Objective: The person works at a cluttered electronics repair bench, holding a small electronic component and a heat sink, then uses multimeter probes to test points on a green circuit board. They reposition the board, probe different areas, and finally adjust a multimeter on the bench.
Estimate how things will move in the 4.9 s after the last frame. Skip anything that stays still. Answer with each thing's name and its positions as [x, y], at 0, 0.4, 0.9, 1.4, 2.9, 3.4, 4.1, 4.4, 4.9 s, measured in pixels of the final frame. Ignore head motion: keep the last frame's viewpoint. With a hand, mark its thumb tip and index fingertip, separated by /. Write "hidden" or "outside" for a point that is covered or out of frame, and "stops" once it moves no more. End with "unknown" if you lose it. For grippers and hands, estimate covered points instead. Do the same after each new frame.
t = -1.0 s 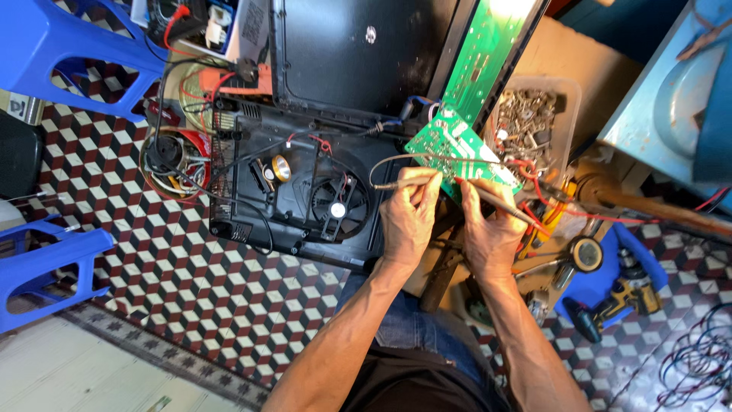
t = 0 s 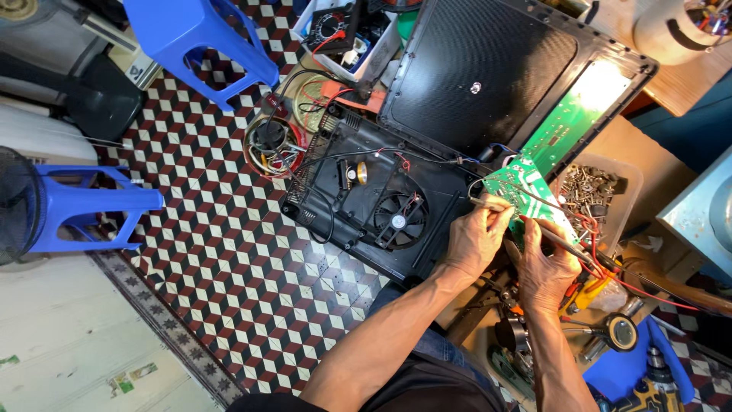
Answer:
orange digital multimeter: [352, 96] [352, 96] [352, 96] [352, 96] [347, 102] [285, 64] outside outside [288, 100]
single red test probe: [566, 246] [621, 265] [695, 382] [535, 306] [422, 254] stops
single black test probe: [491, 205] [495, 210] [510, 257] [495, 274] hidden hidden hidden hidden hidden
pair of gray probes with red and black leads: hidden hidden hidden hidden hidden [291, 53] [290, 98] outside outside
left hand: [511, 211]/[505, 205] [517, 217]/[509, 213] [508, 264]/[511, 247] [482, 290]/[492, 268] [327, 112]/[338, 85] [262, 91]/[270, 52] [178, 18]/outside [156, 22]/outside [188, 68]/outside
right hand: [531, 223]/[537, 221] [541, 231]/[546, 227] [585, 320]/[573, 312] [512, 294]/[505, 279] [471, 327]/[486, 331] [460, 299]/[468, 297] [266, 120]/[259, 143] outside/[275, 10] outside

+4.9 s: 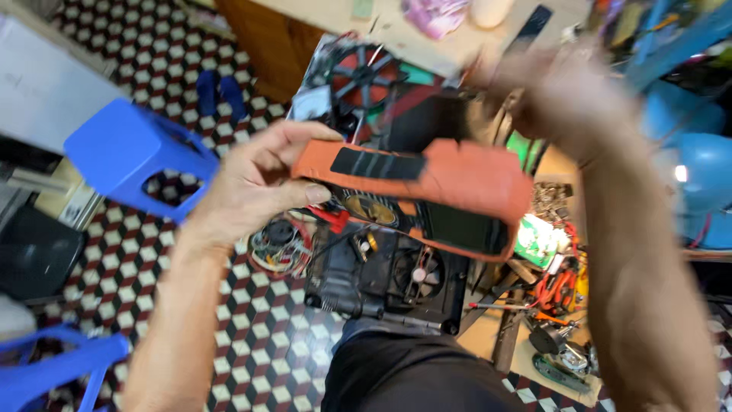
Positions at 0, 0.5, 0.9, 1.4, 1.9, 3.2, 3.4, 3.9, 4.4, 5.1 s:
orange digital multimeter: [414, 197] [432, 116] [397, 228] [407, 246] [423, 247] [404, 235] [404, 232] [401, 226] stops
pair of gray probes with red and black leads: [492, 80] [460, 359] [462, 372] [467, 346] [516, 313] [589, 296] [578, 291] [568, 301] [544, 280] [532, 277]
left hand: [328, 195]/[336, 136] [407, 150]/[412, 140] [382, 253]/[381, 243] [401, 276]/[399, 266] [518, 312]/[514, 324] [406, 251]/[400, 247] [406, 246]/[397, 247] [405, 241]/[399, 249] [402, 242]/[396, 249] [400, 239]/[398, 248]
right hand: [504, 83]/[491, 91] [463, 394]/[428, 358] [468, 388]/[453, 369] [458, 355]/[464, 349] [595, 345]/[568, 351] [562, 300]/[542, 301] [556, 300]/[538, 303] [547, 314]/[530, 318] [530, 297]/[515, 296] [520, 296]/[508, 299]

